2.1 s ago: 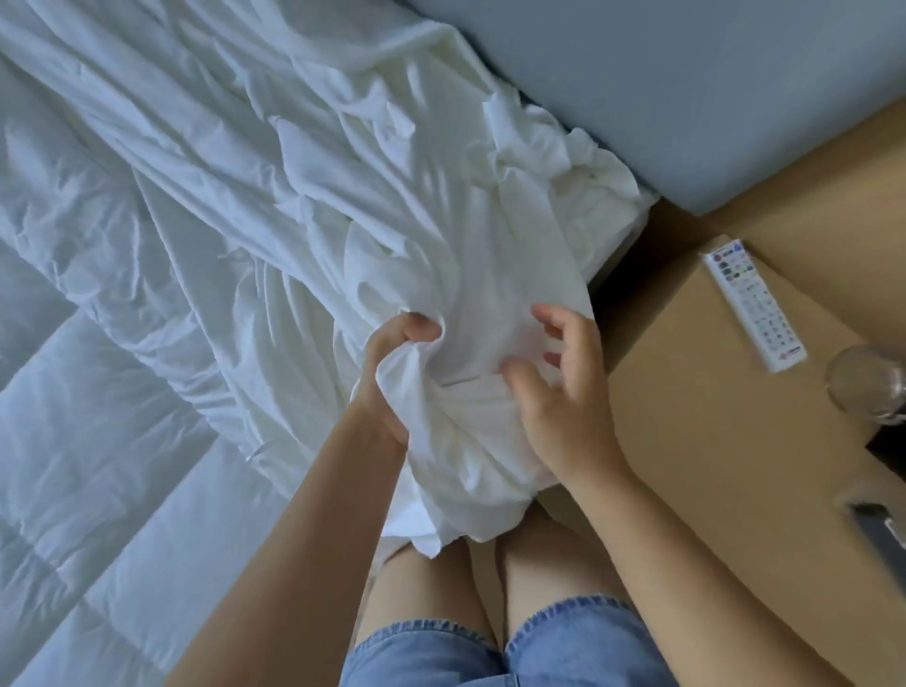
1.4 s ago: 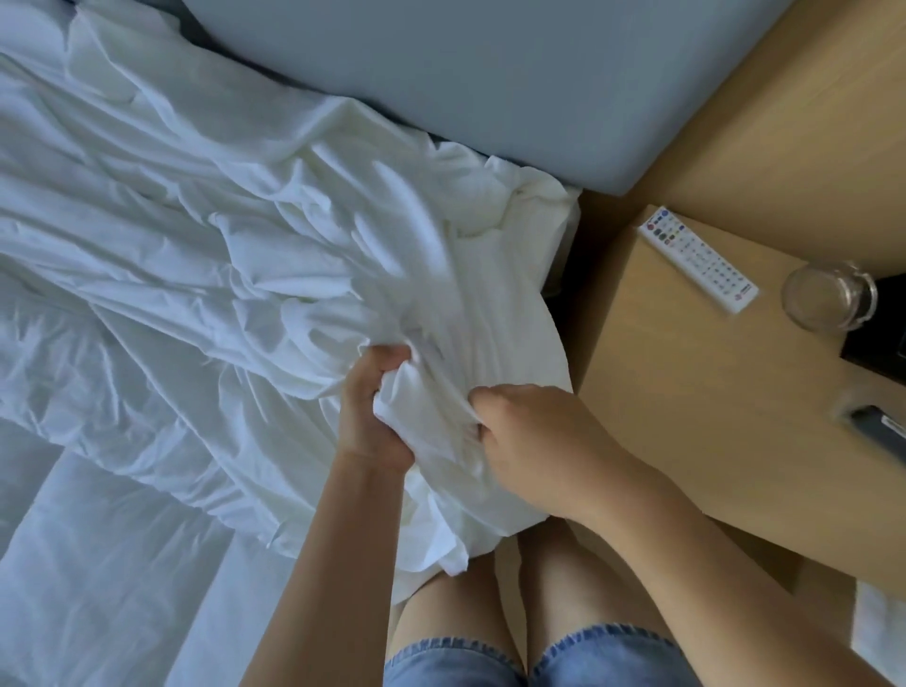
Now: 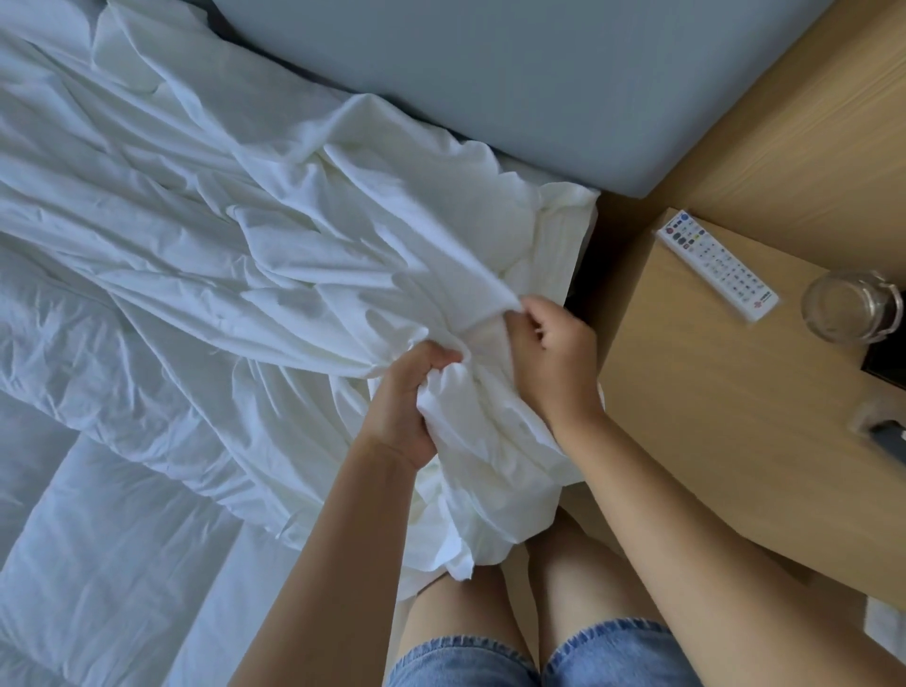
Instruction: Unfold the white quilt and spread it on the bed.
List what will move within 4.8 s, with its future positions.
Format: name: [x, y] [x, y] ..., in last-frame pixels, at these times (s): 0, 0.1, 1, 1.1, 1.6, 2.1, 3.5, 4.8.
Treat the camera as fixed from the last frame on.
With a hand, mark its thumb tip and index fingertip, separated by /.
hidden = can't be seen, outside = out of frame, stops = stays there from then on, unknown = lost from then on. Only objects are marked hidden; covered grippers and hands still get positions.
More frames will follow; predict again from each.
white duvet cover: [333, 276] [334, 279] [347, 261] [351, 264] [357, 266] [350, 282] [303, 306] [334, 249]
left hand: [461, 369]/[469, 364] [477, 372]/[500, 364] [467, 349]/[472, 348] [471, 354]/[477, 353] [450, 284]/[498, 316] [477, 378]/[493, 351] [337, 361]/[317, 376] [435, 329]/[462, 289]
right hand: [517, 312]/[512, 340] [517, 284]/[501, 294] [488, 395]/[498, 422] [499, 404]/[517, 450] [433, 375]/[433, 350] [485, 346]/[479, 354] [480, 302]/[479, 284] [386, 243]/[369, 251]

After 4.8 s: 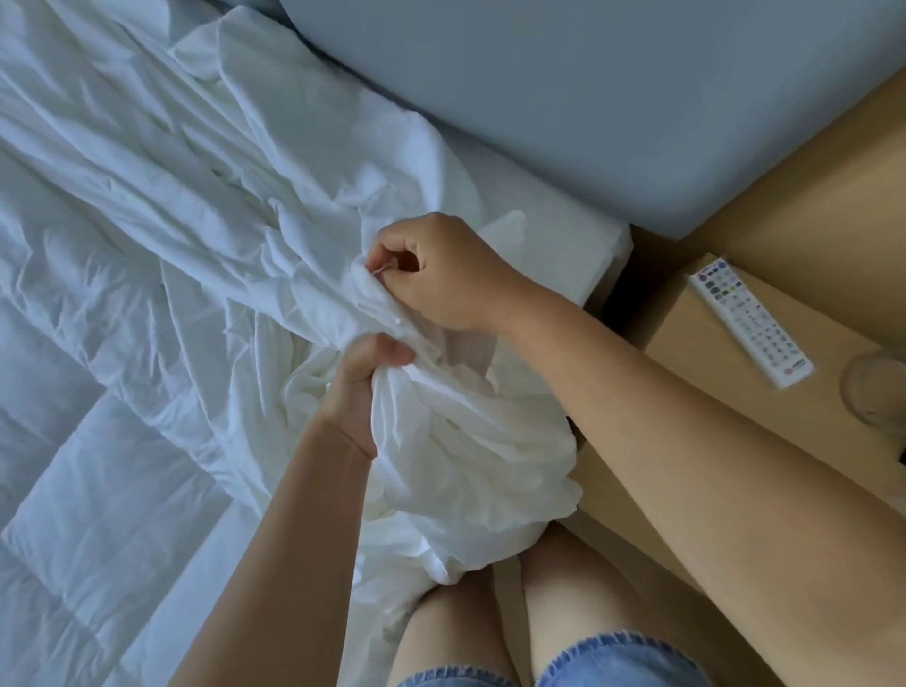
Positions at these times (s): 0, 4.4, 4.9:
white duvet cover: [326, 269] [377, 232] [362, 248]
left hand: [410, 362]/[446, 324] [474, 283]/[477, 272] [499, 283]/[489, 281]
right hand: [381, 267]/[365, 272] [618, 278]/[659, 218] [442, 353]/[447, 318]

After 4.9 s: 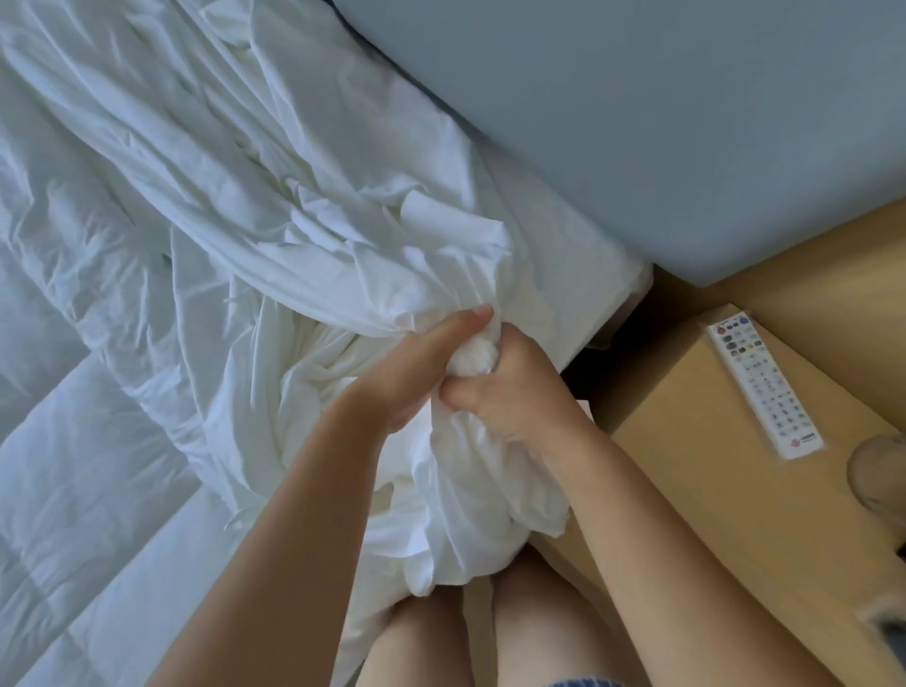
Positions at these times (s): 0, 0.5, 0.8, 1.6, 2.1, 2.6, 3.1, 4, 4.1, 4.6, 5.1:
white duvet cover: [361, 262] [341, 287] [293, 316] [371, 225] [408, 310] [319, 334] [250, 343] [146, 361] [170, 356] [156, 361] [156, 376]
white padded quilt: [92, 460] [92, 460] [92, 460] [92, 460] [168, 486] outside outside outside outside outside outside
left hand: [502, 322]/[492, 316] [451, 320]/[466, 310] [338, 407]/[321, 389] [462, 287]/[459, 266] [421, 542]/[399, 487] [106, 457]/[89, 462] [135, 386]/[121, 352] [126, 513]/[172, 465] [134, 504]/[173, 461] [197, 479]/[194, 458] [189, 483]/[194, 465]
right hand: [431, 384]/[443, 345] [466, 355]/[444, 332] [378, 436]/[362, 425] [477, 318]/[464, 301] [433, 477]/[435, 485] [355, 515]/[359, 502] [237, 489]/[243, 485] [144, 494]/[137, 465] [173, 483]/[157, 461] [156, 498]/[166, 472] [130, 540]/[170, 484]

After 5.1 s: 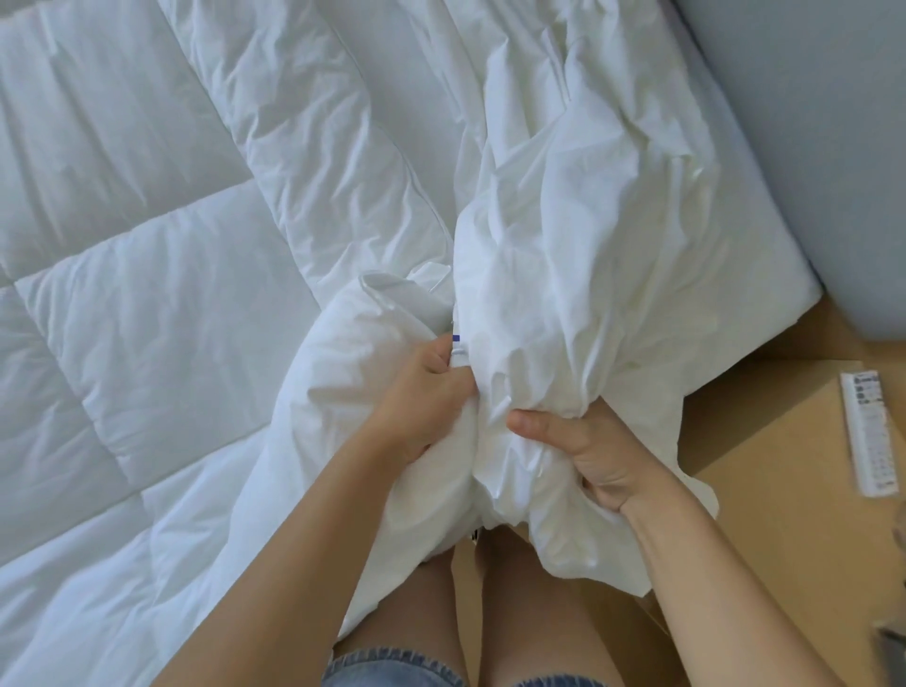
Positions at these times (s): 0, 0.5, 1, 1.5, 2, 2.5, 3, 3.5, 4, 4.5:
white duvet cover: [580, 255] [592, 274] [601, 281] [645, 266] [569, 343] [562, 386] [560, 398] [564, 363] [571, 367] [567, 408]
white padded quilt: [191, 312] [206, 369] [252, 413] [193, 347] [402, 539] [381, 628] [309, 590] [364, 511] [407, 508] [387, 635]
left hand: [495, 379]/[519, 361] [568, 397]/[525, 362] [531, 363]/[499, 344] [510, 309]/[459, 276] [500, 471]/[420, 455] [559, 448]/[548, 468] [487, 416]/[479, 450] [535, 404]/[525, 417] [540, 442]/[510, 378] [553, 531]/[400, 557]
right hand: [502, 425]/[493, 375] [499, 466]/[495, 421] [542, 410]/[548, 379] [742, 383]/[749, 385] [673, 528]/[700, 532] [597, 531]/[593, 499] [595, 485]/[601, 458] [624, 363]/[625, 396] [595, 506]/[610, 490] [623, 508]/[650, 505]

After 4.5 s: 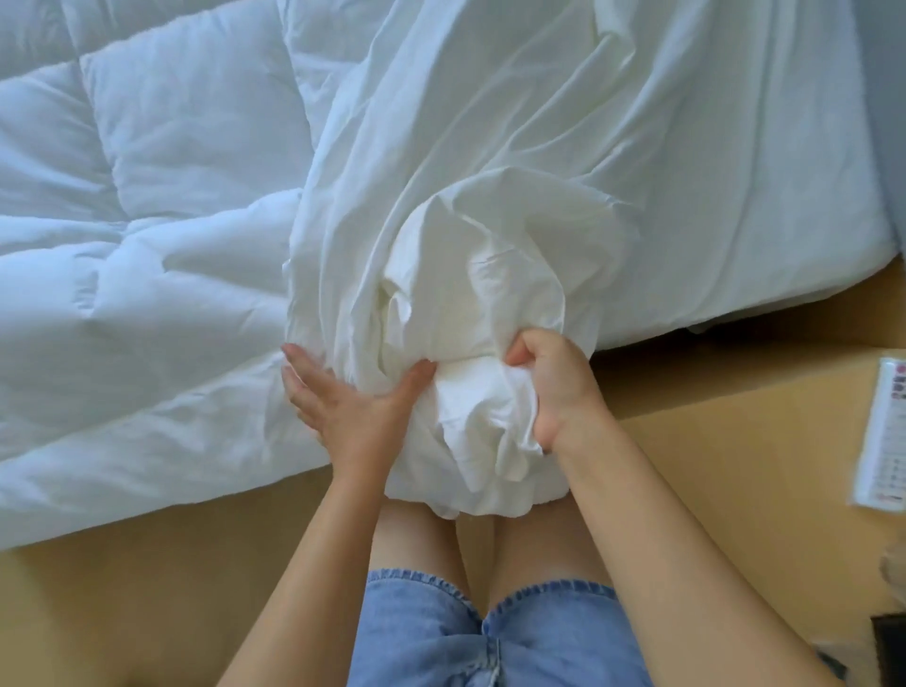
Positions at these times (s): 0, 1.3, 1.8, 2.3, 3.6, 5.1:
white duvet cover: [474, 241] [275, 269] [293, 228] [661, 92] [634, 171] [548, 195]
white padded quilt: [156, 276] outside outside [346, 132] outside [248, 281]
left hand: [431, 361]/[290, 338] [301, 373]/[356, 419] [329, 349]/[350, 327] [800, 215]/[810, 201] [715, 66]/[704, 30] [530, 335]/[480, 311]
right hand: [501, 355]/[527, 357] [323, 375]/[348, 364] [425, 284]/[435, 289] outside [783, 211]/[780, 229] [571, 264]/[565, 281]

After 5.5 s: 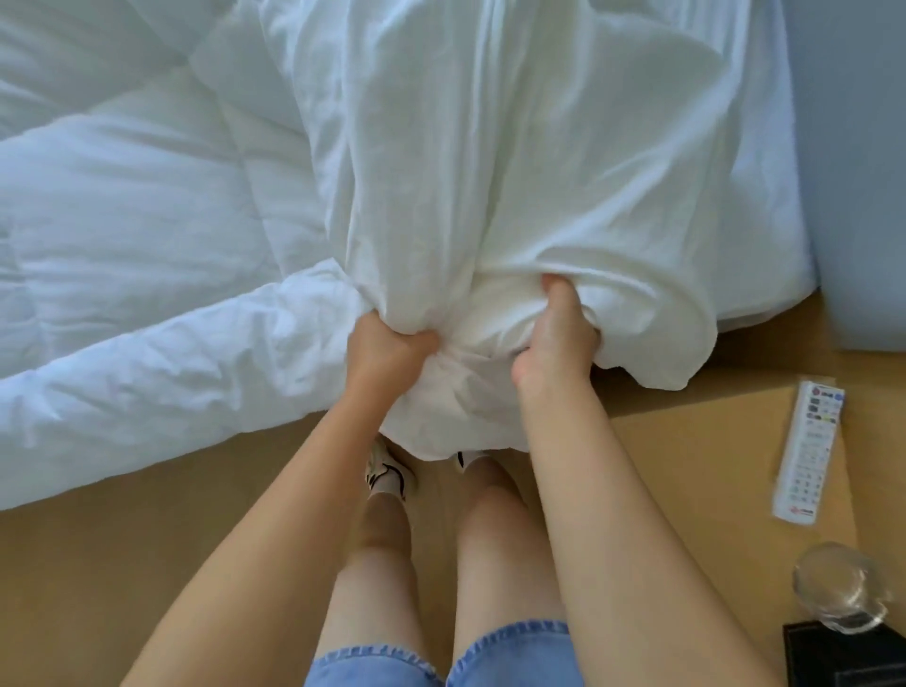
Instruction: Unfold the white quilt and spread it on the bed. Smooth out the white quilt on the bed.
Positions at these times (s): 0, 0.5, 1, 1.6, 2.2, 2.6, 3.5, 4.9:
white duvet cover: [503, 191] [445, 216] [345, 257] [316, 237] [293, 255] [275, 260] hidden hidden
white padded quilt: [163, 248] [17, 264] outside outside outside outside [55, 118] [55, 118]
left hand: [433, 336]/[415, 326] [297, 355]/[261, 343] [194, 382]/[199, 354] [199, 394]/[134, 341] [61, 405]/[76, 441] [204, 528]/[207, 526] outside outside
right hand: [537, 274]/[539, 282] [488, 294]/[470, 301] [439, 297]/[434, 295] [340, 336]/[340, 332] [386, 322]/[398, 318] [315, 389]/[331, 392] outside outside

